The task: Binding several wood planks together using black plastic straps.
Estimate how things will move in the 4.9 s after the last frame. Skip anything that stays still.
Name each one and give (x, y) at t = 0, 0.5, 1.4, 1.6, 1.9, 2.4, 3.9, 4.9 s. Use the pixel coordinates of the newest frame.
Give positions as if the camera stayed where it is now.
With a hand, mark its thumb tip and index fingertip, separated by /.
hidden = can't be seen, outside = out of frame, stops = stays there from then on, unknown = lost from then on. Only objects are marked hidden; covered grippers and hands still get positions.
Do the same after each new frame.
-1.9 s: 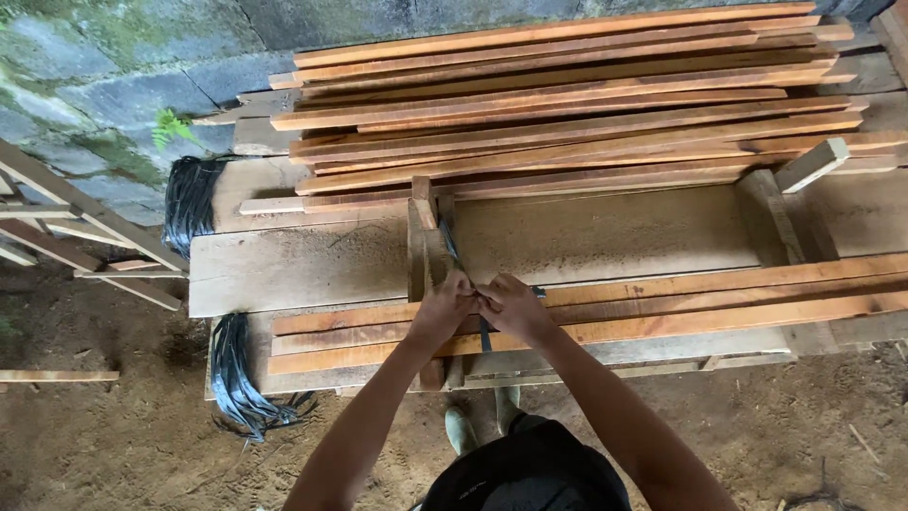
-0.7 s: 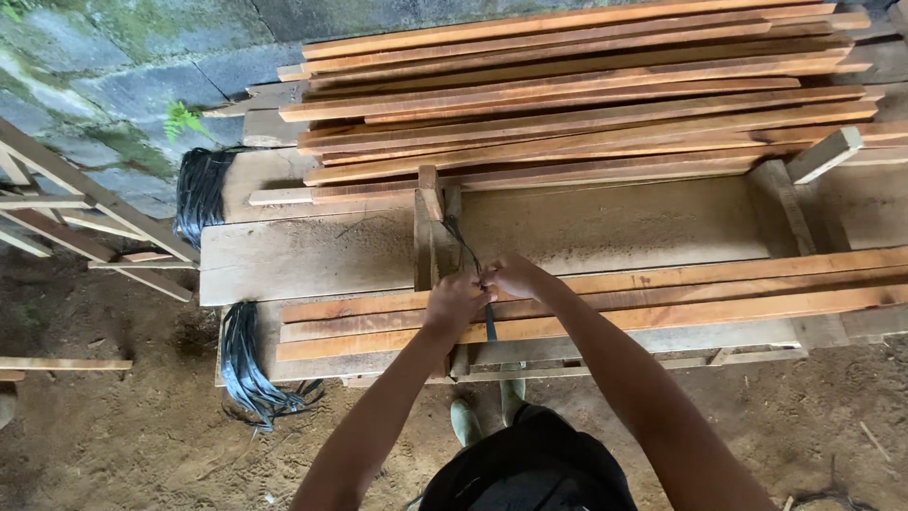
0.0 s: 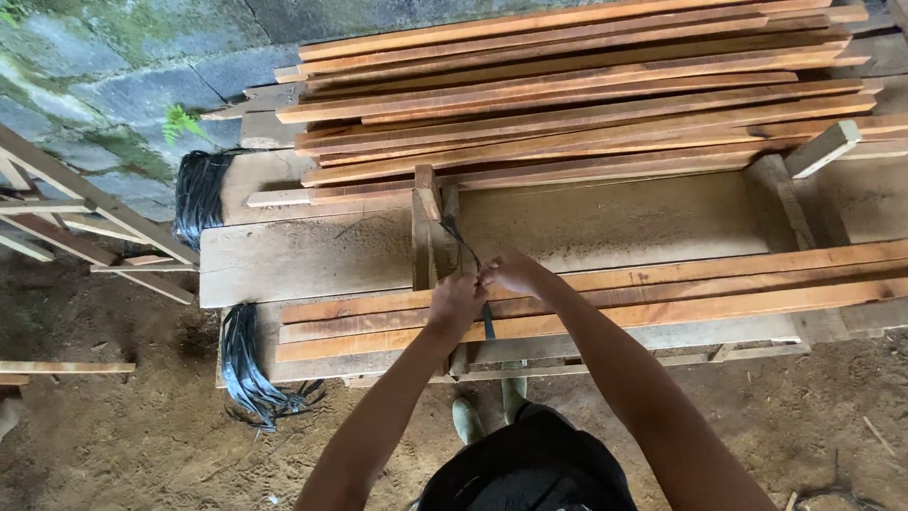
black plastic strap: (481, 282) (479, 281) (480, 284) (480, 284) (483, 283) (483, 282) (482, 278) (482, 308)
left hand: (480, 291)/(472, 288) (482, 291)/(471, 287) (475, 302)/(461, 296) (488, 298)/(468, 284) (471, 288)/(463, 280) (478, 292)/(474, 292) (488, 287)/(475, 289) (482, 308)/(475, 312)
right hand: (482, 281)/(481, 284) (487, 277)/(479, 281) (482, 274)/(495, 274) (482, 272)/(496, 274) (484, 270)/(493, 271) (481, 269)/(487, 266) (475, 229)/(478, 243) (472, 244)/(479, 256)

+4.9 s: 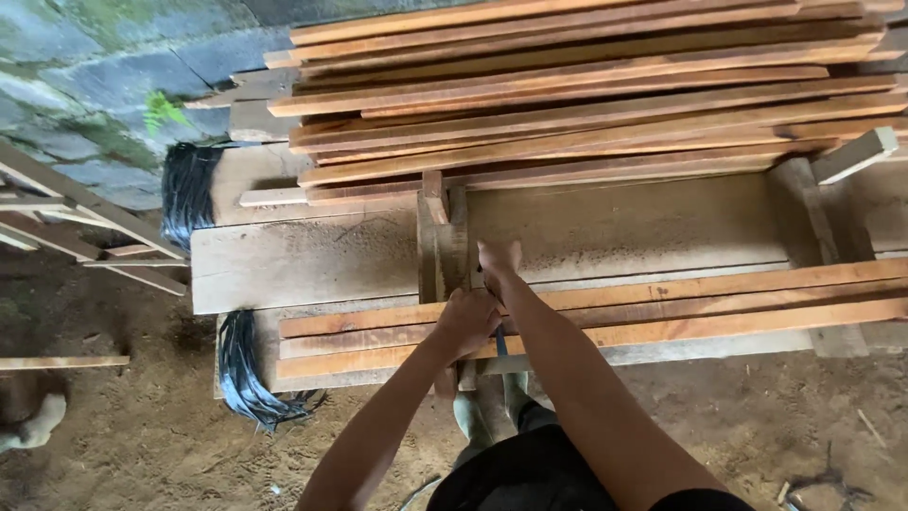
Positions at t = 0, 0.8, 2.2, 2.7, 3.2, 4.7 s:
bundle of wood planks: (653, 312) (646, 315) (629, 322) (634, 317) (617, 321) (617, 321)
left hand: (498, 311)/(490, 315) (444, 304)/(438, 298) (433, 333)/(413, 302) (433, 349)/(413, 314) (415, 364)/(418, 329) (272, 350)/(250, 345)
right hand: (482, 240)/(488, 252) (499, 274)/(517, 291) (508, 317)/(523, 283) (510, 321)/(528, 285) (479, 308)/(498, 282) (432, 319)/(456, 305)

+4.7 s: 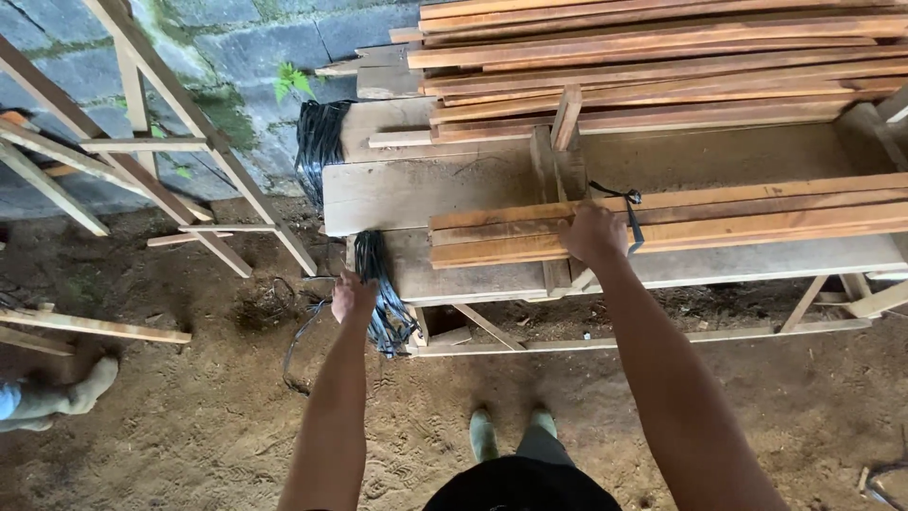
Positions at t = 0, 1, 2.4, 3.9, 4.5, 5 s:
black plastic strap: (355, 284) (450, 262) (663, 255) (684, 188) (714, 171) (776, 161)
left hand: (375, 280)/(352, 276) (442, 248)/(442, 250) (643, 250)/(646, 250) (550, 175)/(549, 171) (703, 166)/(699, 162) (747, 164)/(740, 162)
right hand: (562, 223)/(581, 214) (561, 219)/(572, 222) (684, 268)/(669, 266) (732, 206)/(723, 196) (716, 172)/(705, 162) (788, 160)/(772, 163)

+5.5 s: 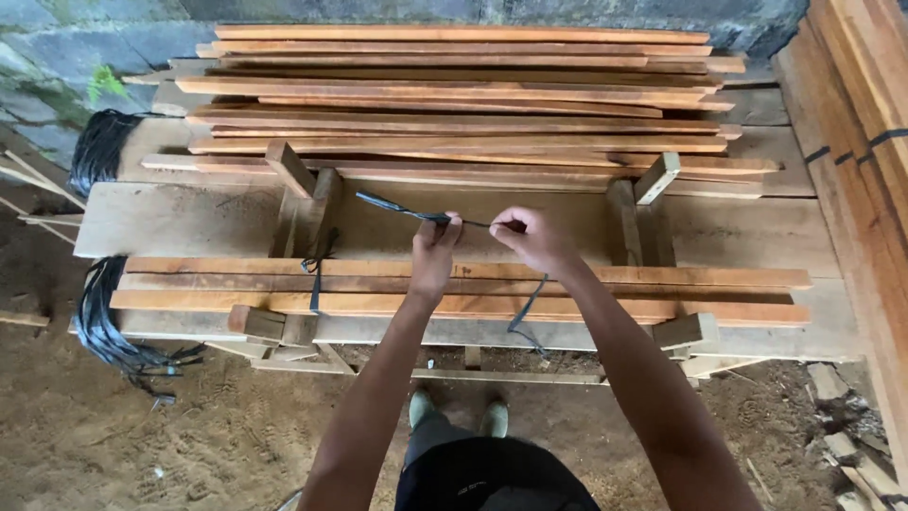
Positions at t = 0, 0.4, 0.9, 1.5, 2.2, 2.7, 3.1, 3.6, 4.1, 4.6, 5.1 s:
black plastic strap: (497, 226) (506, 227) (519, 211) (532, 210) (619, 210) (631, 223) (624, 218) (608, 247) (600, 241) (608, 241) (596, 254)
left hand: (457, 220)/(458, 221) (457, 223)/(458, 224) (442, 207)/(441, 209) (449, 206)/(448, 214) (457, 214)/(453, 217) (519, 271)/(505, 257) (536, 329)/(550, 312) (524, 341)/(529, 322) (572, 308)/(576, 315) (566, 318)/(570, 314) (588, 338)/(584, 341)
right hand: (490, 231)/(492, 230) (501, 233)/(502, 231) (517, 212)/(516, 210) (527, 210)/(526, 210) (588, 199)/(588, 198) (601, 214)/(600, 211) (593, 214)/(591, 214) (589, 246)/(579, 246) (592, 239)/(587, 235) (598, 239)/(603, 244) (596, 281)/(592, 286)

